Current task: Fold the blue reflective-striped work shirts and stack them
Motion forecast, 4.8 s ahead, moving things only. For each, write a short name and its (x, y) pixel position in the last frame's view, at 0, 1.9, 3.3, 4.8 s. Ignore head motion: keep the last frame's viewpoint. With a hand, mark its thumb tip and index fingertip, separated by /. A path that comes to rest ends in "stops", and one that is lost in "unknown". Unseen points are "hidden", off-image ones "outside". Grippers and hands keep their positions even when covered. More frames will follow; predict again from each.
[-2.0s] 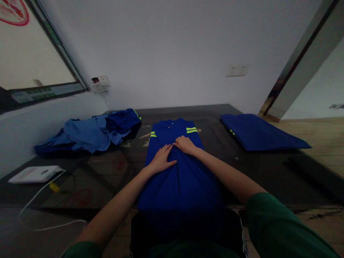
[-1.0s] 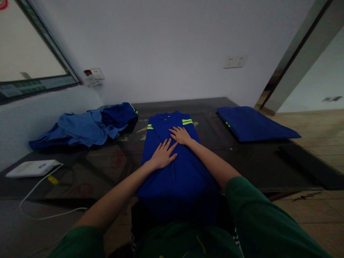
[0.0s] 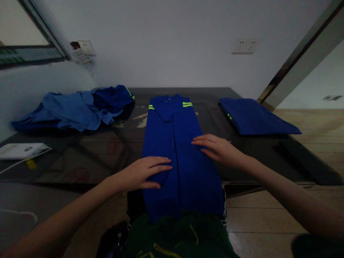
dark blue reflective-striped work shirt: (176, 145) (191, 160) (175, 139) (176, 141)
left hand: (160, 185)/(172, 168) (139, 118)/(146, 113) (148, 113)/(148, 116) (158, 122)/(157, 115)
right hand: (202, 151)/(190, 144) (242, 137)/(216, 122) unknown

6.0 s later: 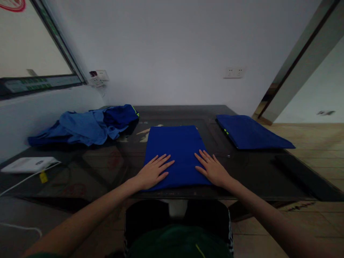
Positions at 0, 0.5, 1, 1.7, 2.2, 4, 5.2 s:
left hand: (168, 173)/(174, 162) (140, 184)/(142, 172) (143, 179)/(145, 172) (162, 174)/(166, 165) (170, 180)/(172, 165) (162, 140)/(163, 137) (153, 128)/(152, 128)
right hand: (195, 167)/(194, 154) (219, 175)/(216, 170) (214, 173)/(212, 170) (197, 176)/(191, 164) (194, 182)/(191, 168) (198, 128)/(201, 131) (199, 129)/(200, 126)

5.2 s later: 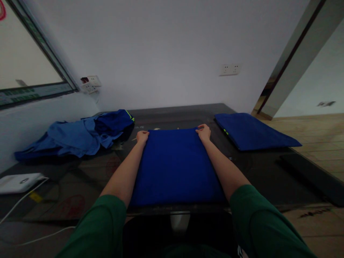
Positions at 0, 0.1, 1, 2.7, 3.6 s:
left hand: (149, 133)/(148, 133) (149, 134)/(148, 134) (161, 139)/(158, 135) (150, 144)/(153, 142) unknown
right hand: (197, 131)/(198, 128) (197, 131)/(198, 129) (185, 136)/(189, 132) (203, 139)/(203, 139) (215, 188)/(214, 171)

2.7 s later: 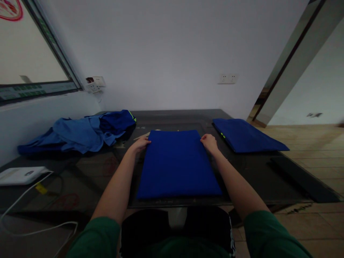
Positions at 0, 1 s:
right hand: (202, 140)/(201, 140) (212, 183)/(211, 168)

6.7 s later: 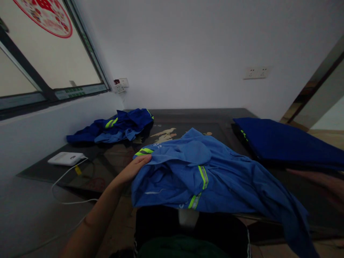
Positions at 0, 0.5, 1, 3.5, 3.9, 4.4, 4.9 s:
light blue reflective-striped work shirt: (207, 176) (206, 175) (202, 177) (200, 186) (197, 185) (205, 169) (206, 135)
left hand: (152, 156)/(154, 163) (154, 154)/(157, 157) (143, 172)/(146, 175) (163, 144)/(163, 144) (167, 142)/(164, 144) (160, 105)/(157, 107) outside/(114, 10)
right hand: (303, 176)/(290, 173) (175, 158)/(175, 160) (183, 158)/(179, 148) (231, 152)/(223, 149) (206, 146)/(206, 144) (236, 104)/(232, 106) unknown

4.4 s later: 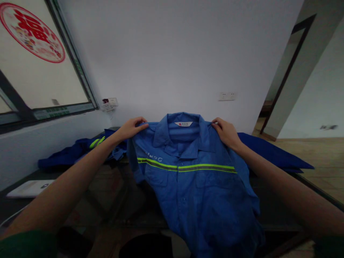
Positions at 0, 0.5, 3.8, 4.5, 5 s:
light blue reflective-striped work shirt: (192, 183) (187, 153) (181, 206) stops
left hand: (149, 126)/(147, 127) (112, 48)/(115, 65) (164, 151)/(166, 151) (164, 149)/(164, 149) (162, 153)/(167, 153)
right hand: (212, 124)/(210, 125) (261, 51)/(260, 67) (185, 150)/(187, 149) (186, 148)/(185, 146) (191, 153)/(185, 154)

